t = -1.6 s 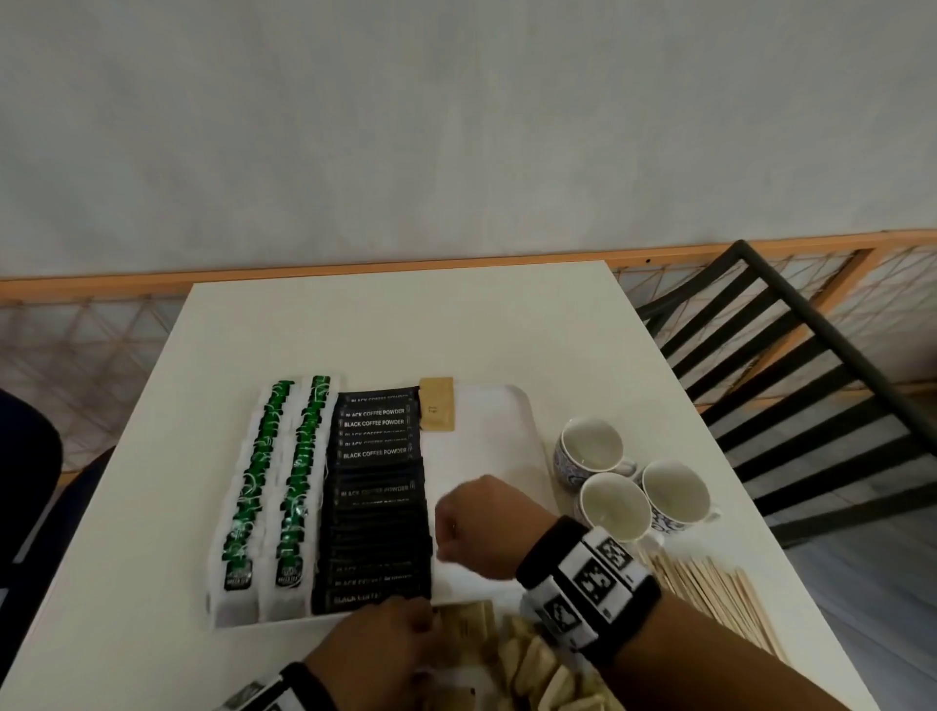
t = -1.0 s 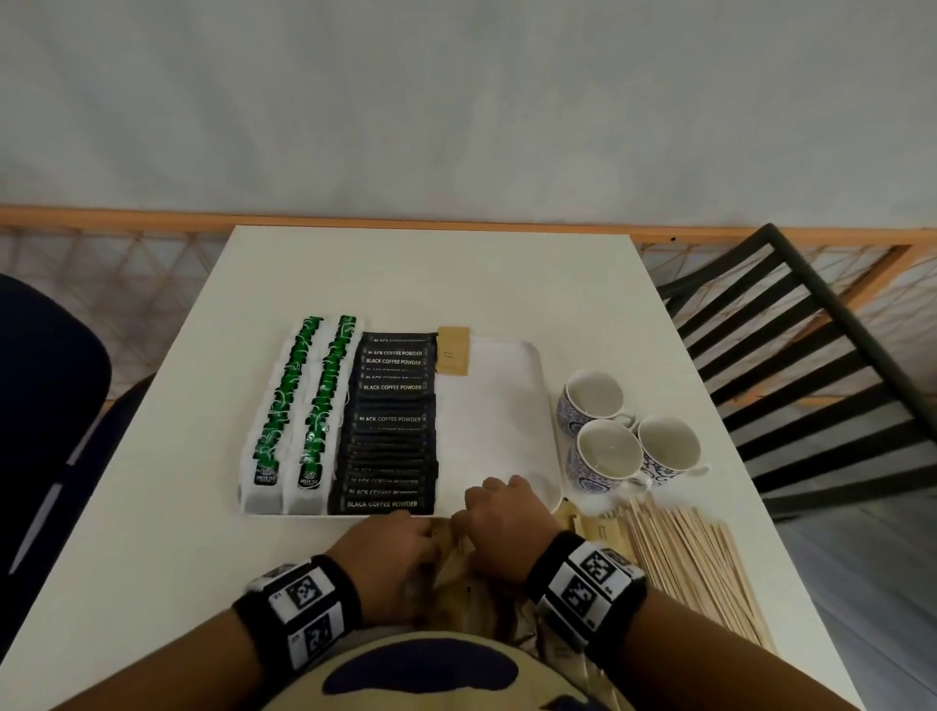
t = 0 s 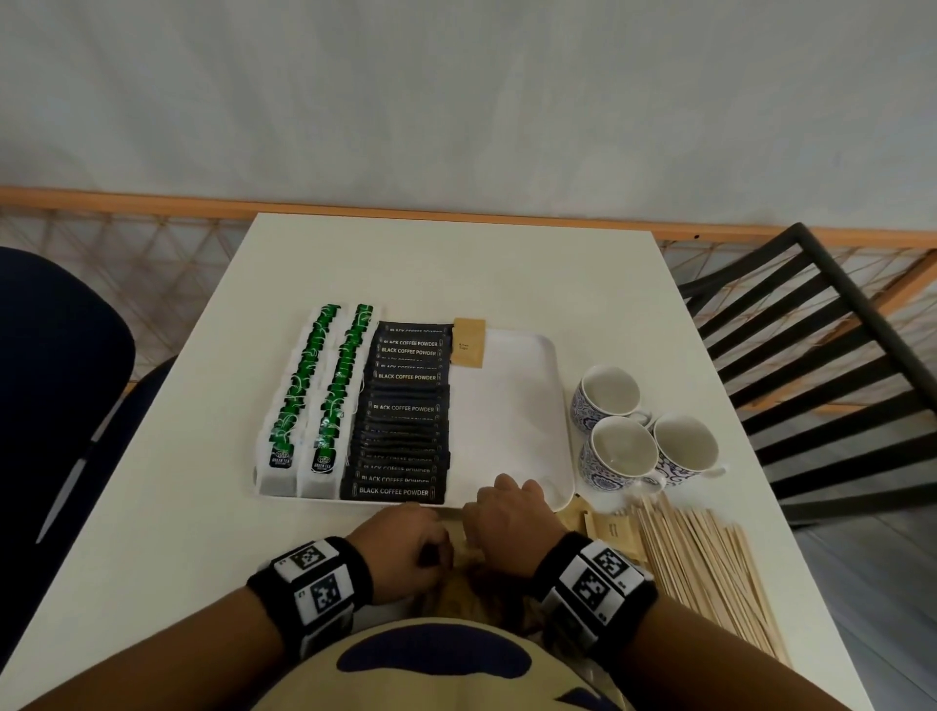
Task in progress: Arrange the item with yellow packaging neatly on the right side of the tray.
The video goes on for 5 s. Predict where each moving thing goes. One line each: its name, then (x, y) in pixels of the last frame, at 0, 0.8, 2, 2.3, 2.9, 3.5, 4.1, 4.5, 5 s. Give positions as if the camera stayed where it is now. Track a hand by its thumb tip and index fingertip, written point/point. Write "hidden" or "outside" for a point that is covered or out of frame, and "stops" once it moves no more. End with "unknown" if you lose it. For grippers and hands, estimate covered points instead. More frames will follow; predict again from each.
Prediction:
yellow sugar packet: hidden (452, 472) (465, 363) (462, 362) (467, 350) stops
yellow sugar packet: hidden (438, 491) (416, 421) (412, 413) (420, 393) (471, 364) (464, 375) stops
left hand: (448, 568)/(444, 569) (451, 465)/(437, 462) (408, 424)/(410, 403) (401, 419)/(396, 389) (408, 399)/(418, 407) (406, 403)/(412, 413) (398, 416)/(405, 426) (399, 419)/(407, 428) (436, 477)/(443, 478)
right hand: (472, 528)/(473, 519) (450, 437)/(445, 427) (474, 350)/(487, 343) (474, 343)/(486, 337) (429, 374)/(426, 397) (473, 365)/(493, 377) (475, 360)/(490, 338) (469, 377)/(473, 347) (455, 407)/(466, 380)

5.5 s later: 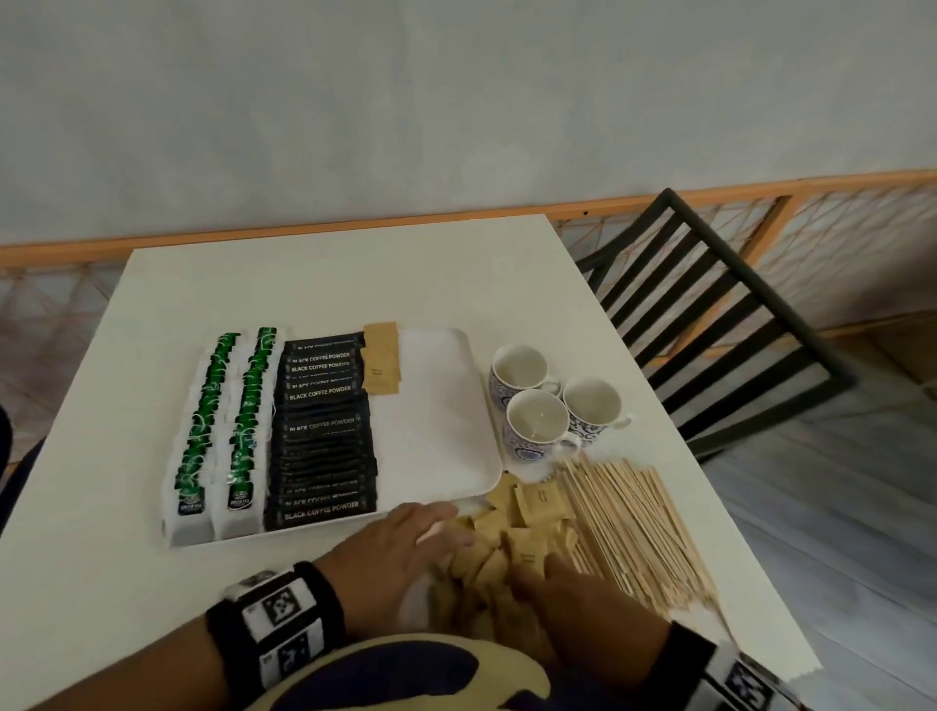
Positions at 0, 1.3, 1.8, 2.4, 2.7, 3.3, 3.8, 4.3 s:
bunch of yellow sugar packets: (471, 564) (446, 559) (398, 535) (384, 516) (373, 519) (335, 490) (328, 479) (326, 475)
yellow sugar packet: hidden hidden hidden (401, 489) (390, 467) (391, 370) (376, 369) (374, 369)
left hand: (436, 633)/(478, 535) (449, 568)/(450, 519) (395, 522)/(392, 486) (391, 525)/(394, 451) (384, 521)/(381, 463) (337, 499)/(341, 448) (325, 493)/(335, 445) (326, 482)/(329, 438)
right hand: (530, 634)/(503, 571) (471, 626)/(465, 571) (453, 555)/(461, 539) (397, 520)/(411, 483) (391, 469)/(406, 479) (403, 373)/(410, 381) (386, 387)/(402, 359) (386, 385)/(392, 364)

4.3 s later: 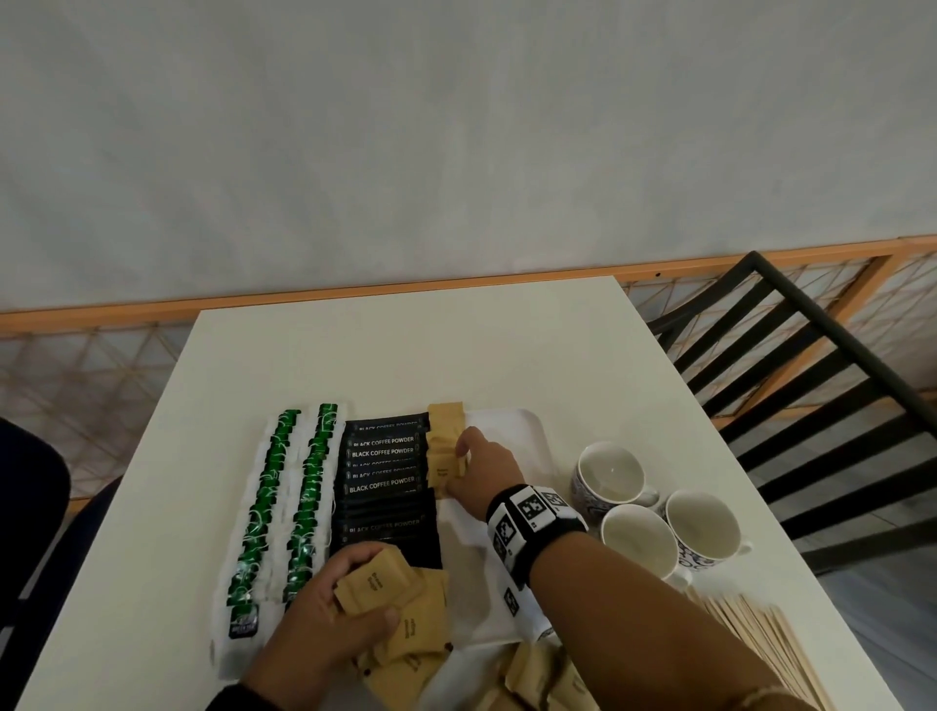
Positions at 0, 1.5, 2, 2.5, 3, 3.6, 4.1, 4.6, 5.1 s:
bunch of yellow sugar packets: (398, 619) (376, 580) (372, 594) (375, 596) (375, 577) (358, 568) (358, 569) (356, 575) (362, 569)
yellow sugar packet: hidden (463, 529) (450, 495) (450, 493) (448, 493) (448, 493) (448, 493) (448, 493) hidden
yellow sugar packet: hidden (399, 614) (396, 629) (399, 633) (407, 608) (456, 569) (481, 544) (454, 510) (450, 509)
left hand: (403, 643)/(396, 556) (366, 565)/(359, 537) (368, 589)/(360, 546) (378, 587)/(361, 555) (373, 564)/(361, 538) (350, 562)/(343, 535) (350, 567)/(342, 540) (348, 569)/(340, 547) (356, 564)/(350, 541)
right hand: (452, 479)/(460, 455) (459, 546)/(449, 520) (455, 491)/(471, 502) (460, 485)/(477, 477) (408, 560)/(428, 555) (444, 601)/(442, 559) (471, 539)/(477, 523) (464, 498)/(463, 478) (456, 499)/(466, 468)

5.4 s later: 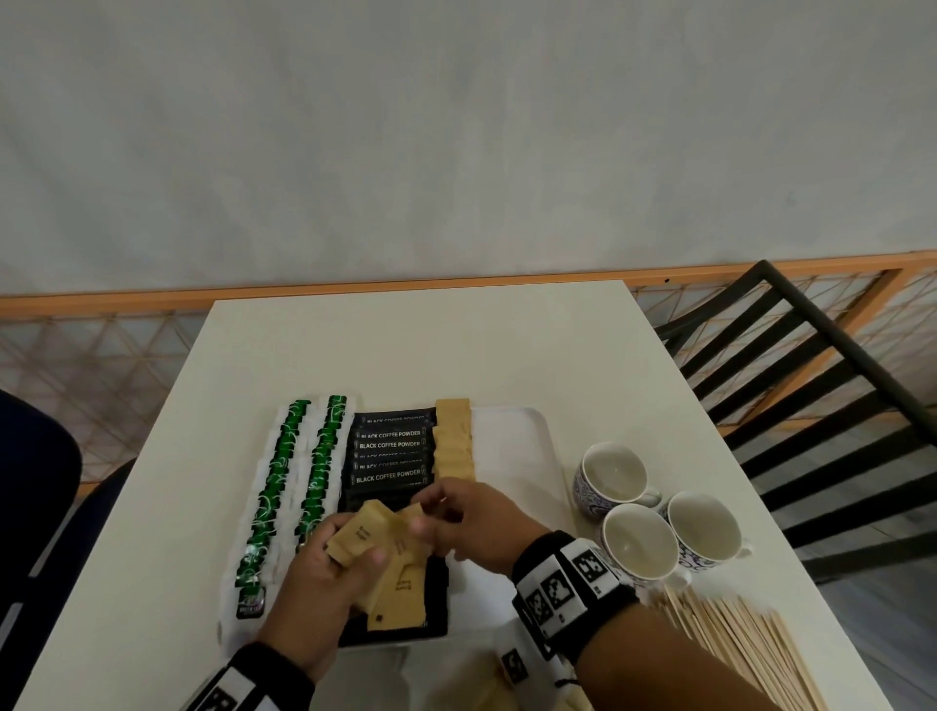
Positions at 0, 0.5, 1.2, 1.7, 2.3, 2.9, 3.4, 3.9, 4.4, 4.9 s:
bunch of yellow sugar packets: (384, 564) (374, 571) (373, 577) (375, 577) (381, 576) (408, 631) (385, 612) (390, 588) (382, 564) (370, 570)
yellow sugar packet: (413, 531) (439, 542) (463, 520) (459, 521) (459, 520) hidden hidden hidden hidden hidden
yellow sugar packet: hidden (360, 536) (357, 542) (359, 543) (369, 539) (440, 531) (468, 543) (461, 541) stops
yellow sugar packet: hidden hidden hidden hidden hidden hidden hidden (416, 605) (430, 586) (494, 566)
left hand: (401, 546)/(379, 523) (395, 554)/(375, 535) (368, 563)/(368, 542) (372, 563)/(371, 543) (400, 557)/(387, 537) (431, 592)/(416, 592) (396, 593)/(390, 590) (382, 599)/(391, 560) (397, 585)/(397, 550) (377, 588)/(381, 554)
right hand: (405, 524)/(412, 510) (447, 559)/(460, 537) (475, 536)/(479, 501) (453, 539)/(477, 499) (454, 515)/(473, 499) (446, 521)/(455, 541) (486, 523)/(483, 517) (473, 524)/(475, 490) (425, 585)/(435, 566) (493, 558)/(487, 541)

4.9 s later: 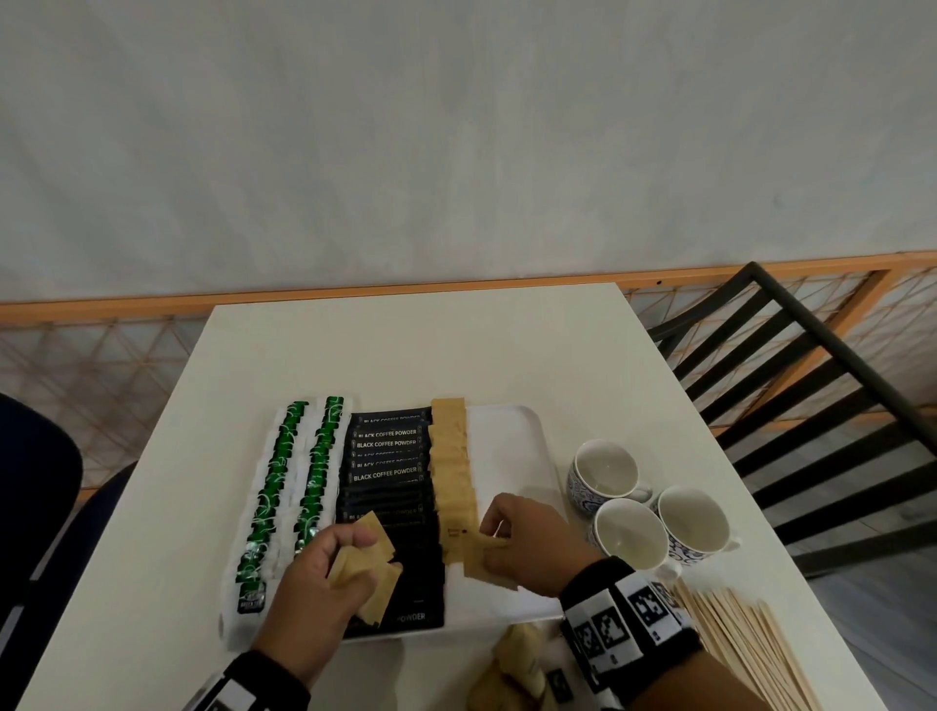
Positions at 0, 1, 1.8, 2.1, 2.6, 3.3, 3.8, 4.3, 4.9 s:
bunch of yellow sugar packets: (367, 564) (369, 561) (386, 610) (389, 607) (386, 592) hidden hidden hidden hidden
yellow sugar packet: (489, 560) (460, 553) (459, 540) (458, 536) hidden hidden hidden hidden hidden
yellow sugar packet: hidden hidden (437, 572) (471, 589) (465, 569) (462, 550) hidden hidden hidden
yellow sugar packet: hidden hidden hidden hidden hidden (433, 596) (471, 580) stops
left hand: (375, 583)/(378, 549) (379, 572)/(371, 509) (409, 574)/(419, 562) (401, 573)/(411, 557) (392, 577)/(395, 549) (412, 606)/(418, 601) (407, 587)/(427, 569) (409, 593)/(426, 575) outside
right hand: (487, 553)/(481, 536) (471, 537)/(464, 498) (442, 582)/(457, 570) (460, 565)/(478, 574) (462, 553)/(481, 544) (436, 615)/(461, 617) (473, 581)/(506, 587) (464, 578)/(487, 547) (542, 653)/(560, 632)

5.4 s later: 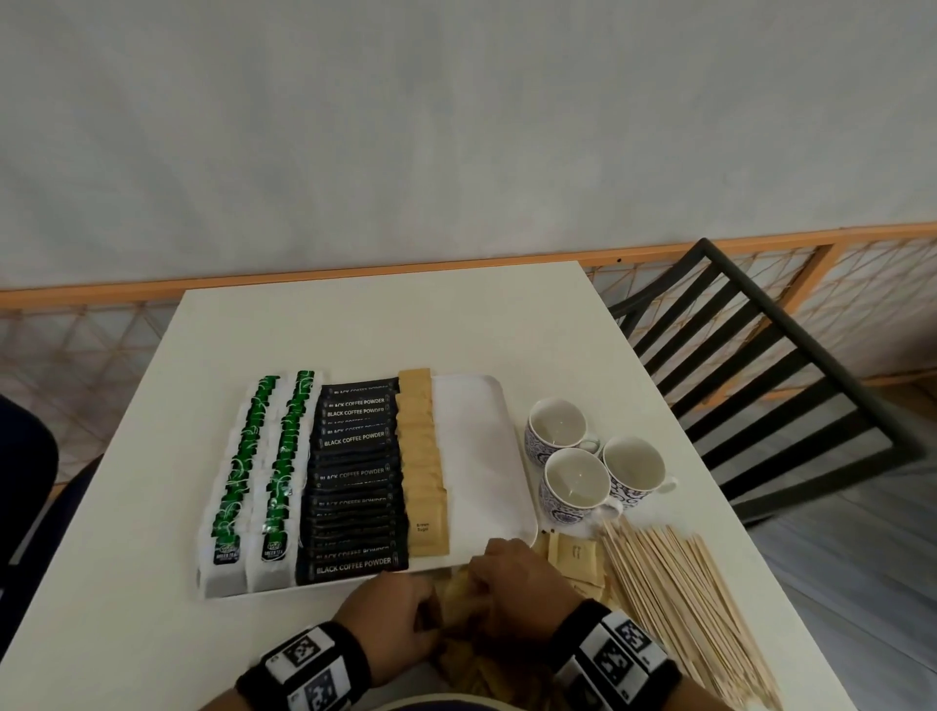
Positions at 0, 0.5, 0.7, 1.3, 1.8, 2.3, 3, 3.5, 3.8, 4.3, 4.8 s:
yellow sugar packet: (460, 597) (446, 525) (438, 533) (429, 534) (426, 538) hidden hidden hidden hidden hidden hidden
yellow sugar packet: (439, 635) (424, 638) (416, 637) (406, 635) (397, 591) (432, 533) (422, 534) (427, 539) stops
yellow sugar packet: hidden (465, 592) (465, 592) (465, 592) (465, 592) (465, 592) (465, 592) (465, 592) (465, 592) (443, 611) (436, 608)
left hand: (444, 634)/(429, 634) (412, 619)/(407, 617) (402, 618)/(397, 610) (390, 619)/(387, 612) (371, 578)/(374, 579) (369, 533)/(382, 531) (375, 549)/(387, 543) (381, 551)/(392, 548) (384, 558)/(394, 555) (415, 607)/(404, 619) (431, 619)/(423, 624)
right hand: (470, 605)/(472, 580) (449, 523)/(464, 528) (442, 533)/(465, 531) (447, 532)/(452, 531) (428, 527)/(445, 496) (431, 536)/(466, 536) (429, 523)/(454, 537) (441, 523)/(458, 514) (454, 600)/(489, 570) (434, 630)/(463, 578) (439, 631)/(455, 588)

